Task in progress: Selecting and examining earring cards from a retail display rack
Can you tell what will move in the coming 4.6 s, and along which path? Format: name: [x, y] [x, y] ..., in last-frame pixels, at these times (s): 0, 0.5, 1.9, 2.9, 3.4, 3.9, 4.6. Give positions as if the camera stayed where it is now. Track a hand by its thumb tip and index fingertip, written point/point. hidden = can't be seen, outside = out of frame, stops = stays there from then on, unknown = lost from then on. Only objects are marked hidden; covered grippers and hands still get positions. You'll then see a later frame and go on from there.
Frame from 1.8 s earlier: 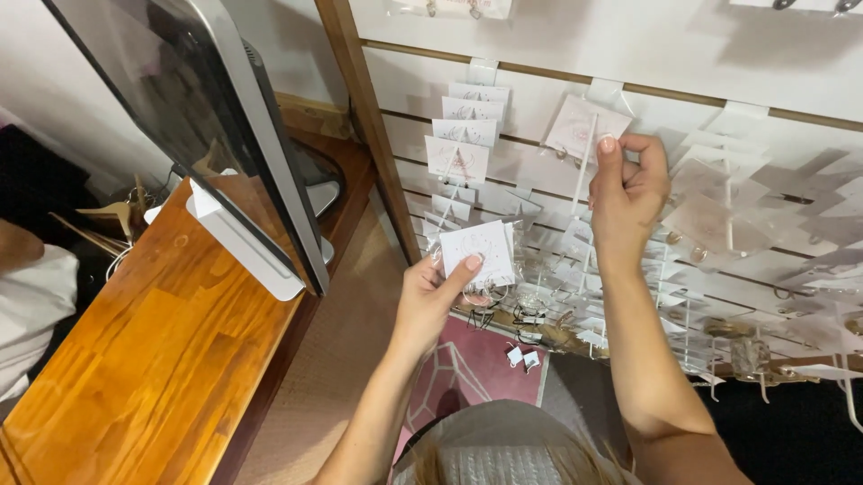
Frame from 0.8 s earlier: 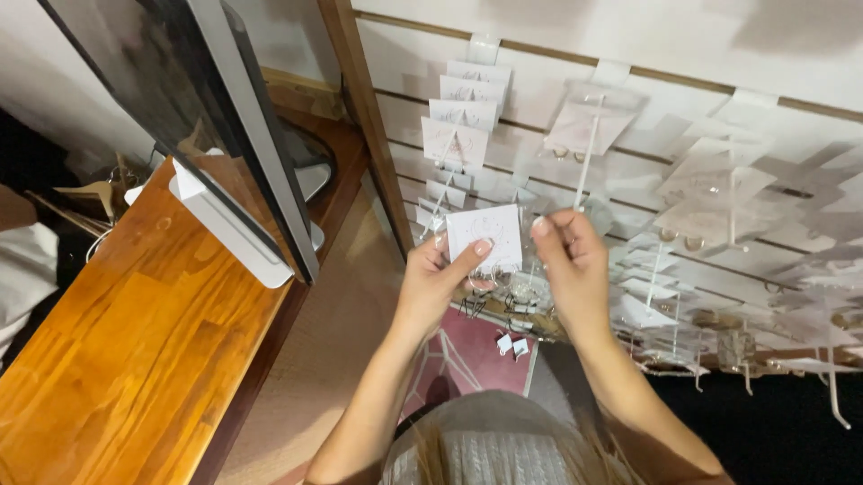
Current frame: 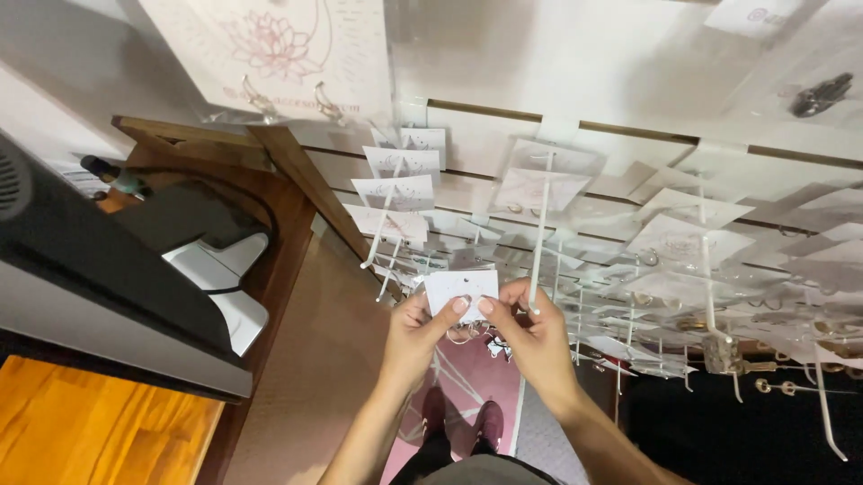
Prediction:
white lotus card with hoop earrings: [462, 294] [486, 321] [527, 217] [542, 212] stops
white earring card with pink lotus: hidden [441, 278] [441, 299] [482, 311] [490, 347] [493, 375] [527, 317]
white card with purple drop earrings: hidden hidden hidden [434, 319] [425, 361] [416, 403] [394, 358]
left hand: [466, 300]/[463, 295] [441, 285]/[449, 279] [440, 299]/[439, 299] [478, 319]/[468, 308] [460, 348]/[459, 336] [451, 373]/[455, 369] [389, 333]/[397, 332]
right hand: [484, 302]/[499, 305] [508, 333]/[512, 326] [545, 235]/[549, 243] [488, 320]/[507, 313] [512, 339]/[531, 331] [518, 367]/[522, 369] [567, 297]/[569, 307]

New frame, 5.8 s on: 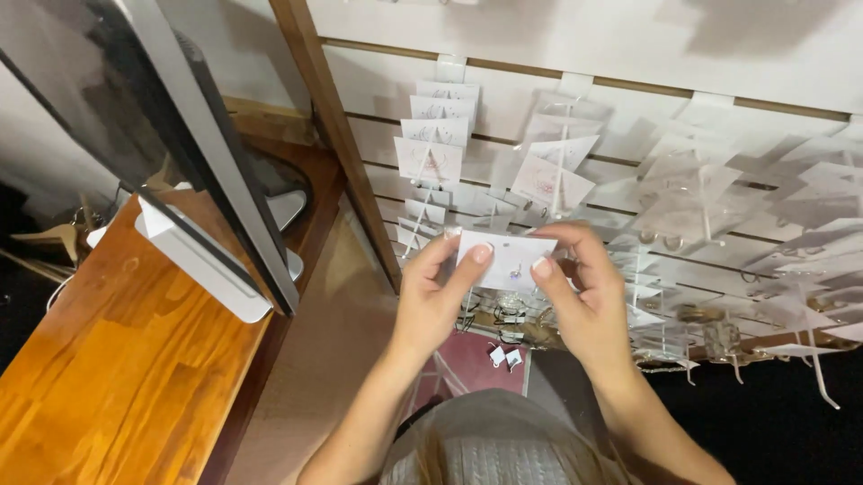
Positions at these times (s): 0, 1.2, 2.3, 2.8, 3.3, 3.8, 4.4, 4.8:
white card with purple drop earrings: [504, 261] [556, 258] [553, 212] stops
white lotus card with small dangling earrings: [429, 160] [429, 160] [429, 160] [417, 161] [426, 180] [414, 199] [420, 193] [427, 185]
left hand: [491, 250]/[493, 239] [552, 219]/[539, 236] [404, 217]/[399, 211] [392, 176]/[388, 153] [391, 191]/[395, 200] [373, 209]/[383, 226] [380, 201]/[388, 217] [404, 208]/[409, 212]
right hand: [537, 257]/[533, 231] [583, 233]/[585, 250] [468, 270]/[464, 268] [430, 214]/[431, 207] [423, 226]/[415, 211] [414, 263]/[403, 236] [410, 297]/[411, 310] [430, 318]/[432, 333]

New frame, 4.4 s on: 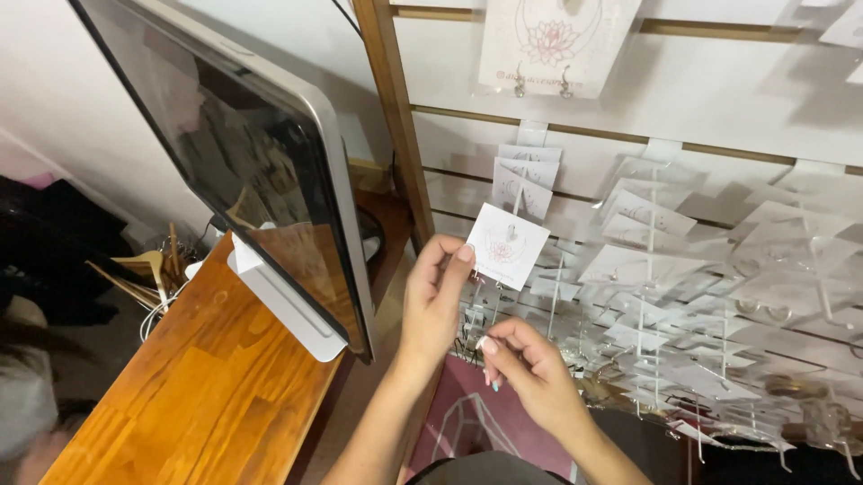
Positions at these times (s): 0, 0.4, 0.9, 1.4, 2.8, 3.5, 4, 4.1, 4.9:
white lotus card with small dangling earrings: [506, 245] [509, 236] [496, 245] [501, 303] [496, 322] [474, 292] [450, 287] [452, 290] [448, 283]
white moon-print card with small earrings: [520, 191] [520, 191] [520, 191] [520, 191] [520, 191] [514, 201] [495, 237] [495, 247] [494, 291]
left hand: [467, 251]/[472, 266] [486, 257]/[489, 261] [480, 259]/[474, 245] [487, 324]/[480, 310] [471, 327]/[482, 317] [461, 293]/[466, 289] [443, 288]/[442, 278] [442, 289]/[446, 276] [451, 290]/[461, 273]
right hand: [487, 345]/[486, 358] [504, 368]/[505, 383] [550, 382]/[550, 395] [566, 430]/[563, 442] [523, 232]/[522, 229] [521, 231]/[510, 231] [503, 267]/[492, 262] [502, 276]/[489, 269] [517, 290]/[513, 319]

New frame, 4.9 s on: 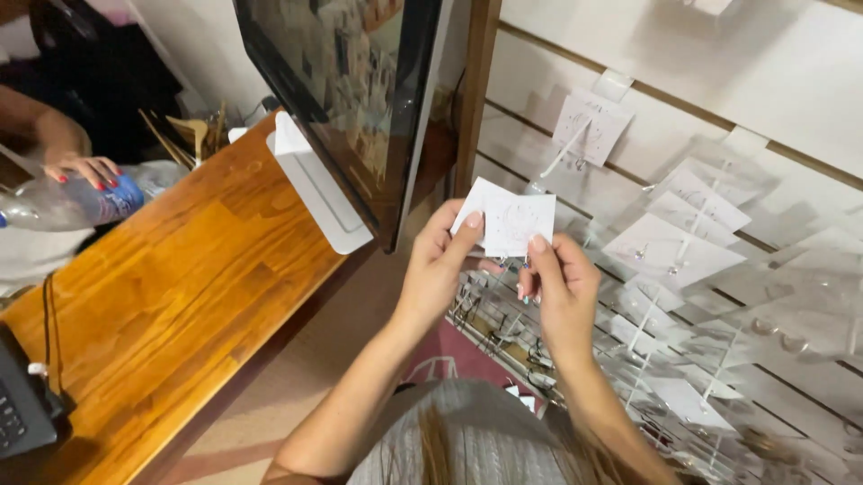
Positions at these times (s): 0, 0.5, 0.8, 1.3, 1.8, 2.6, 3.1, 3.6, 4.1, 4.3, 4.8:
white lotus card with small dangling earrings: [475, 212] [473, 220] [476, 213] [470, 212] [471, 199] [463, 209] [469, 208] [506, 186] [528, 182] [530, 200] [537, 199]
white moon-print card with small earrings: [519, 224] [510, 229] [511, 228] [521, 240] [536, 211] [536, 195] [566, 143] [576, 141] stops
left hand: [476, 216]/[491, 207] [494, 227]/[490, 218] [497, 225]/[497, 216] [499, 238]/[489, 224] [490, 209]/[496, 205] [468, 214]/[470, 233] [480, 204]/[484, 204] [516, 186]/[515, 192] [539, 184]/[526, 208] [518, 181]/[520, 219] [524, 173]/[519, 216]
right hand: [540, 237]/[525, 264] [567, 219]/[552, 210] [589, 181]/[587, 181] [592, 239]/[551, 225] [566, 209]/[565, 218] [572, 182]/[559, 190] [588, 152]/[573, 162] [566, 228]/[547, 229] [588, 225]/[569, 224] [585, 221]/[566, 220] [584, 209]/[583, 195]

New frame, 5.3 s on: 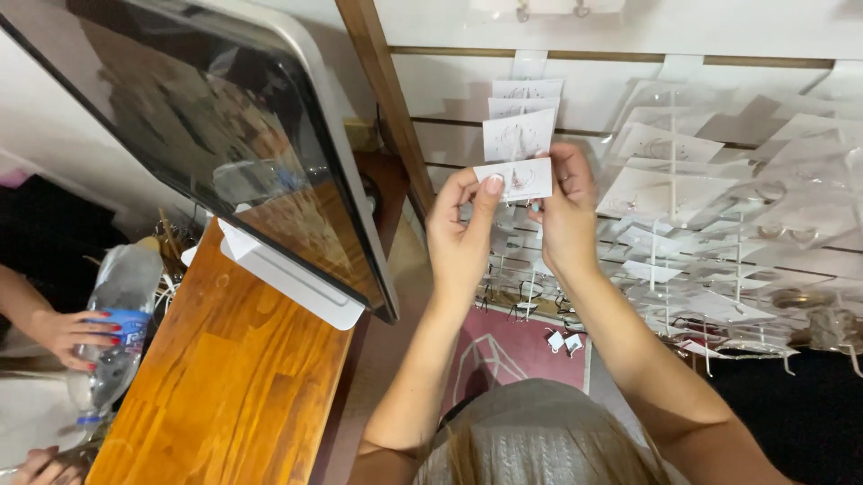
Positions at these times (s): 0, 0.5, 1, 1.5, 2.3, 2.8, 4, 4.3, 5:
left hand: [496, 178]/[500, 170] [499, 170]/[498, 161] [486, 228]/[465, 227] [626, 289]/[617, 279] [749, 357]/[742, 348] [748, 356]/[739, 344] outside outside outside
right hand: [544, 154]/[539, 159] [544, 179]/[541, 171] [730, 278]/[700, 278] outside outside outside outside outside outside

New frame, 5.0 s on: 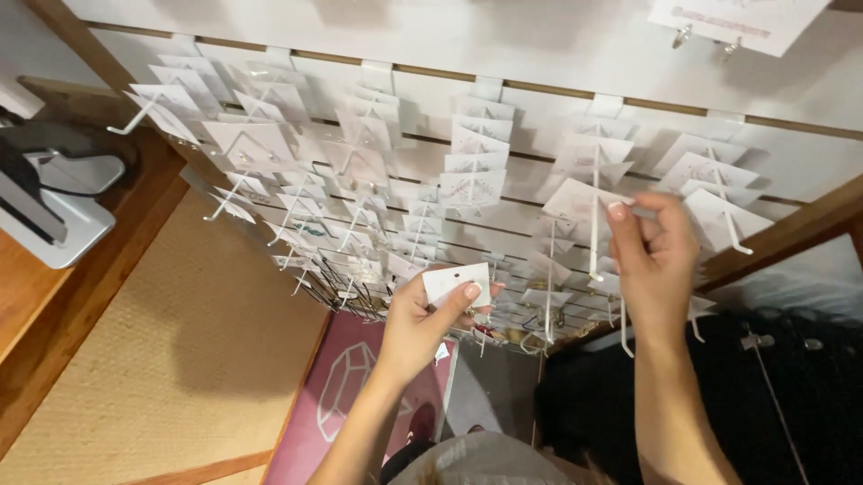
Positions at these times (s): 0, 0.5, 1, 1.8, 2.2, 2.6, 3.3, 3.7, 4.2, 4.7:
white card with gold earrings: [456, 286] [445, 278] [471, 282] [416, 304] [413, 298] [412, 286] [506, 257] [501, 289] [446, 290] hidden
white card with tiny stud earrings: [587, 205] [577, 276] [565, 311] [462, 302] [461, 297] [462, 288] [473, 260] [470, 272] [471, 285] [441, 284]
white card with gold triangle earrings: [593, 171] [593, 171] [593, 171] [593, 171] [587, 184] [584, 245] [585, 282] [554, 313] [501, 288] [478, 285]
left hand: [477, 287]/[477, 278] [456, 281]/[477, 265] [476, 280]/[496, 279] [458, 298]/[458, 294] [457, 291]/[456, 290] [449, 284]/[459, 275] [492, 265]/[489, 257] [492, 275]/[497, 266] [499, 292]/[498, 281] [478, 281]/[478, 279]
right hand: [618, 209]/[626, 202] [619, 274]/[615, 280] [606, 295]/[604, 308] [591, 233]/[590, 223] [601, 202]/[598, 203] [604, 252]/[603, 262] [616, 291]/[599, 306] [578, 315]/[566, 322] [521, 286]/[516, 304] [593, 203]/[601, 193]

